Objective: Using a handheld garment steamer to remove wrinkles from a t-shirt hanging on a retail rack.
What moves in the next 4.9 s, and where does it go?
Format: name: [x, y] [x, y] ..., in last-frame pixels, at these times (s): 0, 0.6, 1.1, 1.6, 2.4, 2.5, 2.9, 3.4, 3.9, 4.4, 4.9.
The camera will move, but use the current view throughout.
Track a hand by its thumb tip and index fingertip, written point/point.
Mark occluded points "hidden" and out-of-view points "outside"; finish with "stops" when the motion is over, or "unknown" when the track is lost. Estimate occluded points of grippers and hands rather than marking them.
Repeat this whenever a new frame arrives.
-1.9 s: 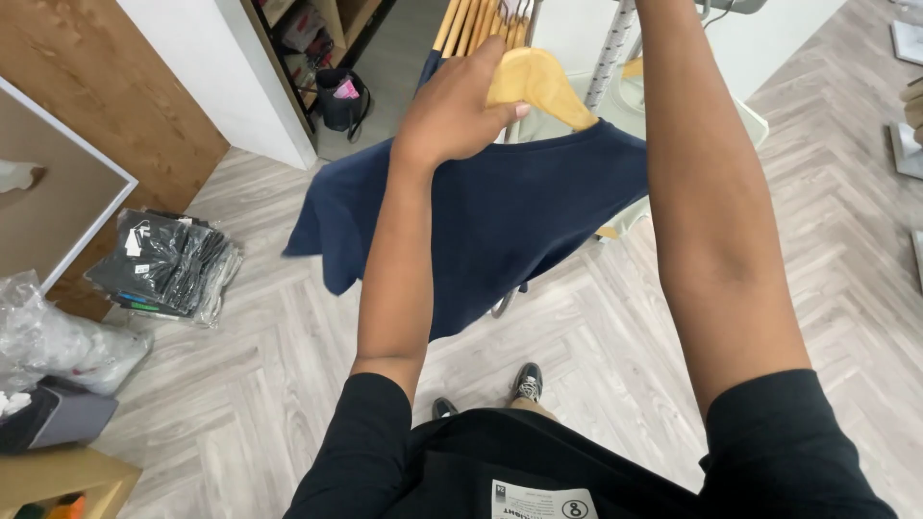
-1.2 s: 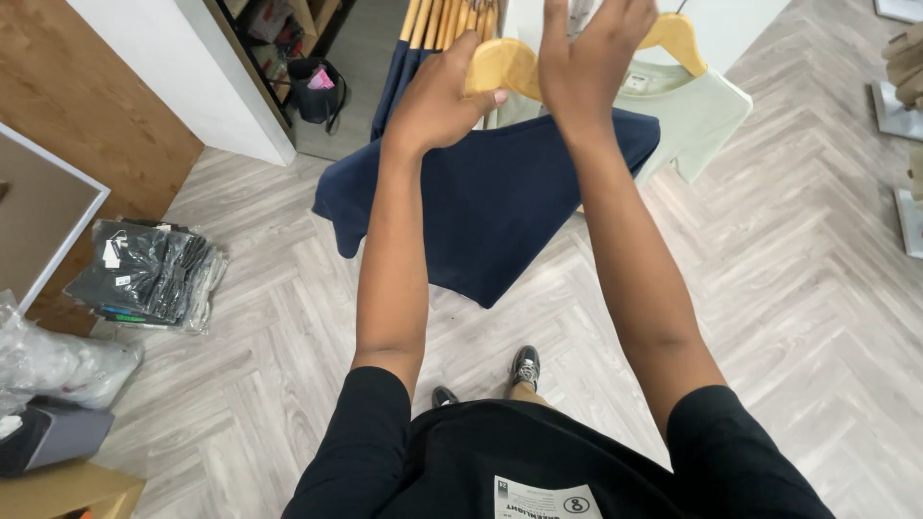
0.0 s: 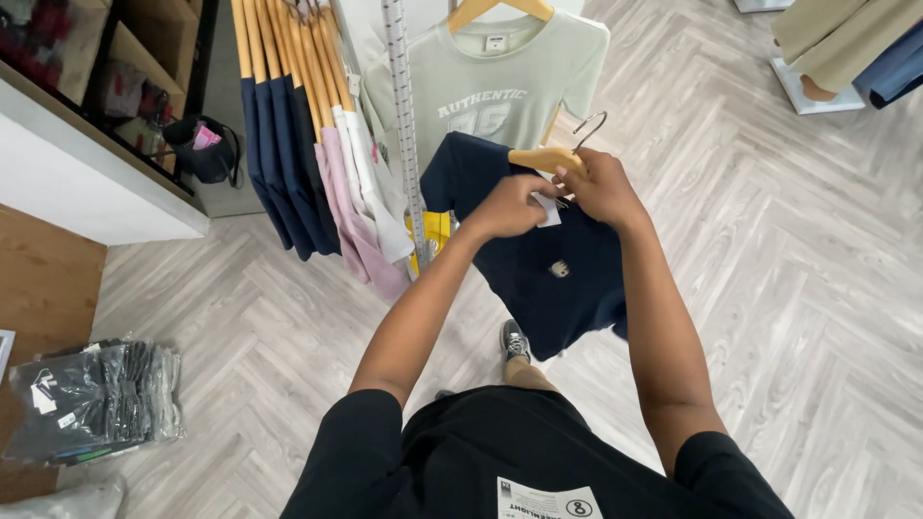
navy t-shirt with chest emblem on wooden hanger: [545, 259] [550, 205] [567, 166] [523, 131] [510, 122] [508, 123] [513, 108] [507, 112] stops
white t-shirt with pink print on wooden hanger: [375, 187] [375, 187] [375, 187] [375, 187] [375, 187] [375, 187] [375, 187] [375, 187] [375, 187] [353, 136] [391, 226]
left hand: [550, 212]/[561, 185] [554, 29]/[571, 34] outside [491, 0]/outside [473, 31]/outside [472, 35]/outside [465, 24]/[464, 3] [449, 44]/outside [431, 114]/[429, 100] [366, 159]/[370, 149] [361, 130]/[350, 120]
right hand: [562, 170]/[564, 166] [548, 108]/[566, 117] [536, 71]/[561, 58] [523, 28]/outside [499, 9]/outside [497, 15]/outside [529, 8]/outside [518, 19]/outside [456, 71]/[462, 44] [334, 64]/[351, 64] [334, 33]/[337, 44]

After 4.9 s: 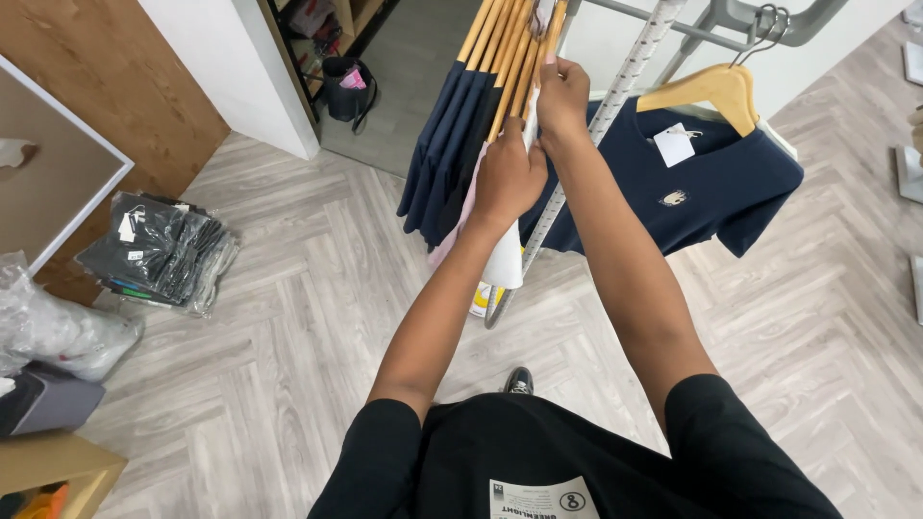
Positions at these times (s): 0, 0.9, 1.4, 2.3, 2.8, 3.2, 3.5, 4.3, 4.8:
white t-shirt with pink print on wooden hanger: [505, 238] [500, 224] [475, 240] [503, 324] [522, 323] [553, 307] [565, 294] [549, 264] [567, 267]
left hand: [534, 146]/[526, 133] [518, 173]/[501, 161] [456, 234]/[441, 229] [440, 264]/[444, 246] [614, 164]/[586, 212] [640, 185]/[610, 169] [582, 250]/[558, 219] [562, 191]/[533, 175] [598, 173]/[569, 165]
right hand: [551, 55]/[544, 65] [518, 119]/[519, 117] [533, 123]/[545, 72] [517, 275]/[531, 264] [556, 263]/[583, 268] [583, 234]/[603, 247] [595, 207]/[605, 218] unknown

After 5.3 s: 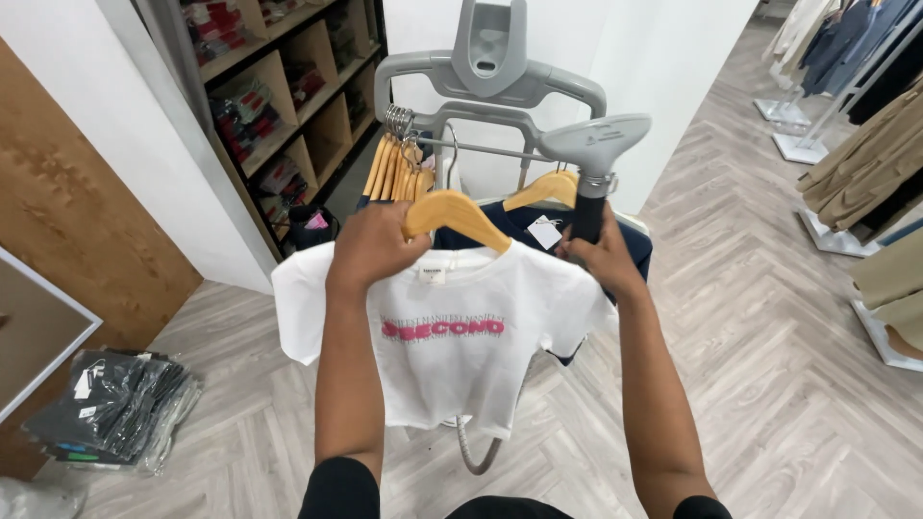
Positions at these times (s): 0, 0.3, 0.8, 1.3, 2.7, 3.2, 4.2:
white t-shirt with pink print on wooden hanger: [444, 334] [457, 280] [479, 270] [467, 272] [453, 267] [448, 273] [439, 274]
gray handheld steamer head with hose: [593, 170] [685, 210] [577, 188] [516, 206] [388, 235] [391, 227] [338, 331]
left hand: [431, 241]/[418, 234] [440, 166]/[425, 164] [471, 162]/[459, 157] [411, 214]/[386, 201] [294, 293]/[301, 302] [280, 307]/[290, 312] [251, 312]/[269, 317]
right hand: [564, 244]/[577, 215] [621, 244]/[635, 247] [544, 233]/[556, 242] [496, 244]/[505, 252] [374, 279]/[393, 272] [373, 272]/[394, 264] [338, 362]/[358, 353]

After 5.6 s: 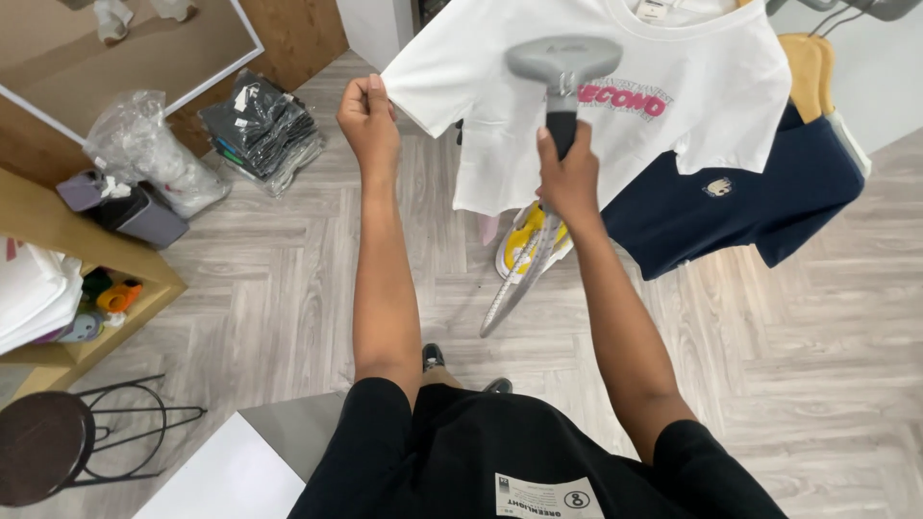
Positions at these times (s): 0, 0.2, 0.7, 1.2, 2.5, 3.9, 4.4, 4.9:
gray handheld steamer head with hose: [562, 87] [582, 77] [607, 19] [577, 69] [535, 141] [550, 104] [544, 141] [514, 189]
left hand: [372, 79]/[384, 103] [376, 62]/[388, 84] [416, 68]/[433, 61] [516, 131]/[513, 135] [433, 141]/[443, 151] [444, 175]/[446, 183] [441, 199]/[449, 201] [462, 225]/[450, 237]
right hand: [538, 136]/[555, 133] [556, 121]/[570, 124] [573, 66]/[586, 75] [553, 99]/[569, 112] [518, 174]/[523, 182] [524, 144]/[531, 154] [524, 177]/[530, 184] [504, 220]/[511, 223]

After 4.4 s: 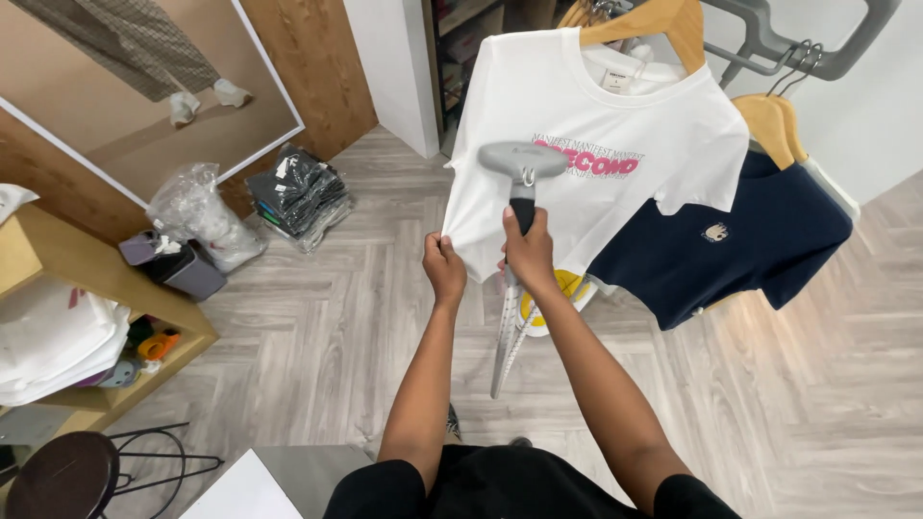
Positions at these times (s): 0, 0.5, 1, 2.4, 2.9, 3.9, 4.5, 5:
white t-shirt with pink print on wooden hanger: [574, 176] [576, 176] [577, 175] [550, 160] [537, 157] stops
gray handheld steamer head with hose: [524, 182] [500, 225] [459, 241] [491, 207] [464, 229] [437, 253] [454, 228] [458, 229]
left hand: [440, 238]/[448, 240] [460, 261]/[449, 273] [440, 264]/[446, 271] [408, 255]/[411, 262] [389, 248]/[396, 250] [381, 242]/[387, 243] [380, 245]/[386, 247] [391, 242]/[396, 246]
right hand: [505, 212]/[515, 220] [491, 252]/[501, 256] [453, 263]/[470, 267] [464, 233]/[477, 243] [447, 251]/[457, 260] [427, 272]/[438, 280] [447, 247]/[456, 255] [457, 250]/[467, 255]

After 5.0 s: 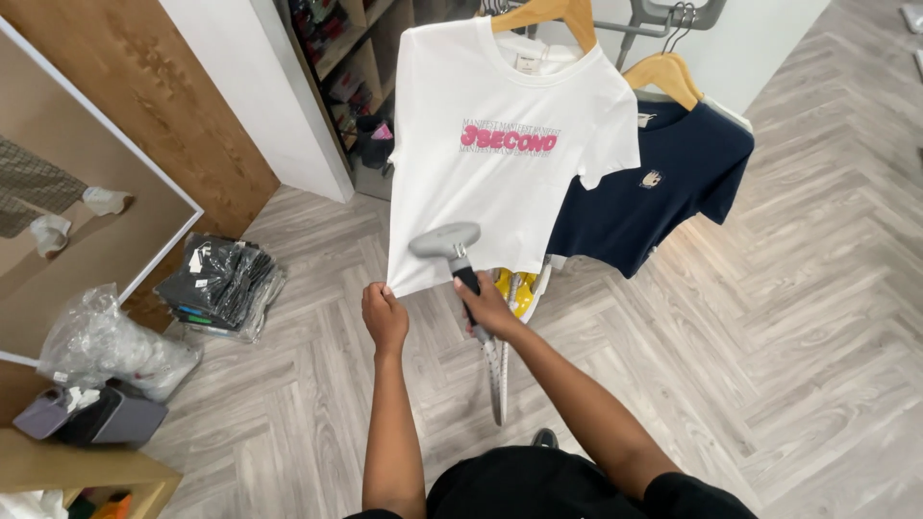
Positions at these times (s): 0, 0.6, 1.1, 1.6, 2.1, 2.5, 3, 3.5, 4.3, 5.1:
white t-shirt with pink print on wooden hanger: [500, 159] [532, 147] [539, 151] [522, 150] [540, 154] [557, 158] [559, 157] [559, 156] [563, 154] [567, 160]
gray handheld steamer head with hose: [453, 254] [506, 186] [586, 106] [559, 165] [581, 151] [580, 107] [635, 146] [640, 165] [658, 160] [707, 134]
left hand: [384, 290]/[389, 292] [519, 242]/[505, 219] [582, 166]/[561, 143] [566, 207]/[541, 191] [583, 197]/[561, 179] [588, 167]/[563, 149] [632, 194]/[609, 170] [630, 210]/[614, 187] [645, 201]/[631, 178] [683, 189]/[671, 165]
right hand: [462, 273]/[468, 275] [513, 220]/[512, 209] [641, 100]/[658, 69] [640, 150]/[640, 146] [689, 146]/[687, 157] [728, 152]/[724, 159] [737, 167]/[726, 169] [734, 163]/[729, 169] [750, 160]/[746, 161] [759, 166]/[760, 168]

